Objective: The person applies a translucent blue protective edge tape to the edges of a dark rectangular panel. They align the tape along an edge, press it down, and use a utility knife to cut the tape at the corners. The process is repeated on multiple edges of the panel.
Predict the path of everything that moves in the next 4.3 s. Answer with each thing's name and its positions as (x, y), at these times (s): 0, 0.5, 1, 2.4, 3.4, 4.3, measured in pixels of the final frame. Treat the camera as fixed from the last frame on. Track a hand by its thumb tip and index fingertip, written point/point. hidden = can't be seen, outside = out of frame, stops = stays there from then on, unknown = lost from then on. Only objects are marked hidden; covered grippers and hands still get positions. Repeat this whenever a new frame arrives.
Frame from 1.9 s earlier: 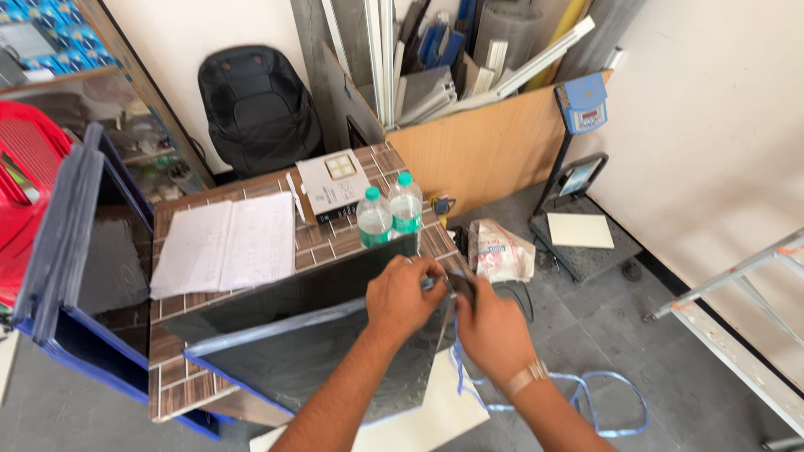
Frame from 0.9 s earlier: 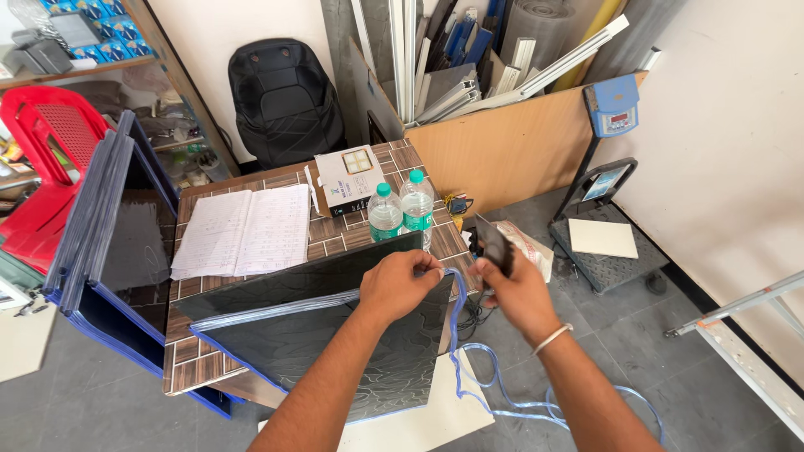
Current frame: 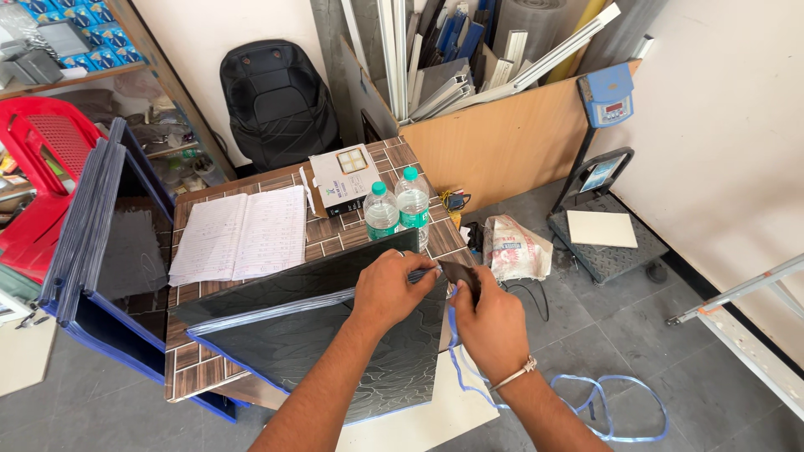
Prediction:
translucent blue edge tape: (452, 320) (458, 344) (454, 320) (454, 319) (455, 313) (455, 292)
toothed saw-blade knife: (460, 275) (459, 273) (461, 280) (464, 273) (462, 282) (468, 291)
left hand: (435, 275)/(431, 267) (438, 278)/(433, 269) (438, 282)/(434, 272) (437, 285)/(432, 275) (439, 289)/(434, 280) (427, 308)/(434, 277)
right hand: (461, 285)/(467, 275) (456, 284)/(465, 274) (456, 283)/(466, 269) (465, 278)/(467, 281) (452, 298)/(448, 267) (456, 299)/(457, 291)

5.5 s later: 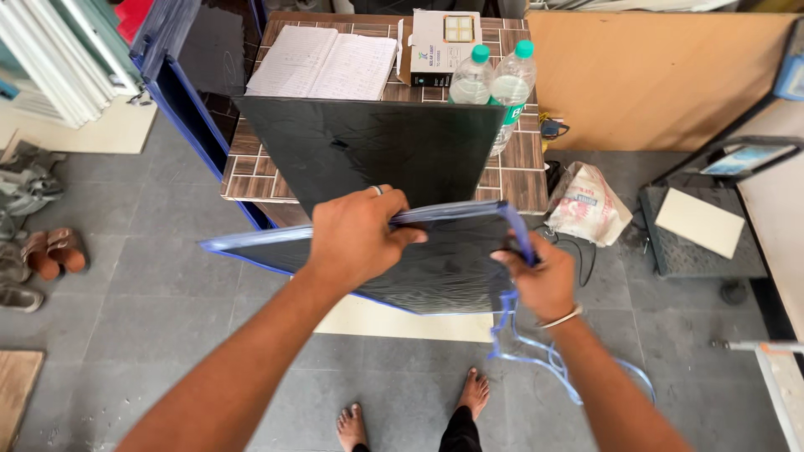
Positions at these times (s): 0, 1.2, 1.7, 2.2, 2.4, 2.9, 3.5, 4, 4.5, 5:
dark patterned glass panel: (408, 266) (329, 301) (285, 299) (292, 299) (297, 299) (296, 304) (317, 305) (324, 307) stops
translucent blue edge tape: (518, 232) (230, 289) (223, 288) (231, 287) (233, 285) (234, 290) (290, 287) (309, 288) (314, 286) (318, 287)
toothed saw-blade knife: (519, 247) (258, 286) (234, 285) (246, 283) (247, 281) (271, 278) (302, 275) (341, 272) (348, 264) (349, 265)
left hand: (424, 235)/(399, 221) (222, 294)/(197, 279) (217, 289)/(196, 272) (218, 294)/(195, 281) (219, 296)/(197, 281) (212, 300)/(194, 279) (220, 298)/(215, 277) (234, 294)/(224, 274) (250, 296)/(238, 274) (250, 294)/(242, 273)
right hand: (495, 251)/(506, 234) (271, 294)/(258, 283) (241, 293)/(232, 285) (251, 291)/(245, 285) (252, 290)/(247, 283) (250, 295)/(247, 285) (298, 279)/(303, 276) (341, 271)/(343, 269) (351, 265)/(351, 262) (352, 266)/(353, 263)

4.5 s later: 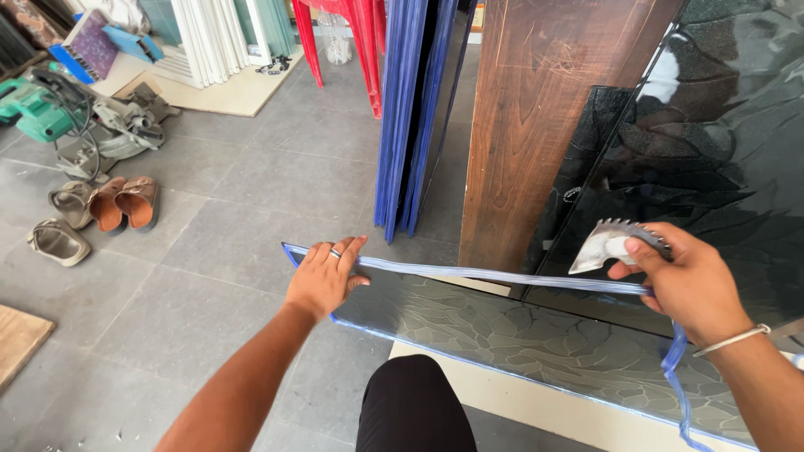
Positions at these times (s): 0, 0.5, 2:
dark patterned glass panel: (534, 339) (537, 342) (589, 357)
translucent blue edge tape: (528, 279) (531, 284) (600, 300)
toothed saw-blade knife: (613, 245) (619, 247) (682, 267)
left hand: (379, 277)/(372, 222) (378, 275)/(373, 229) (476, 313)/(466, 273)
right hand: (629, 245)/(619, 242) (633, 245)/(624, 244) (704, 265)/(688, 265)

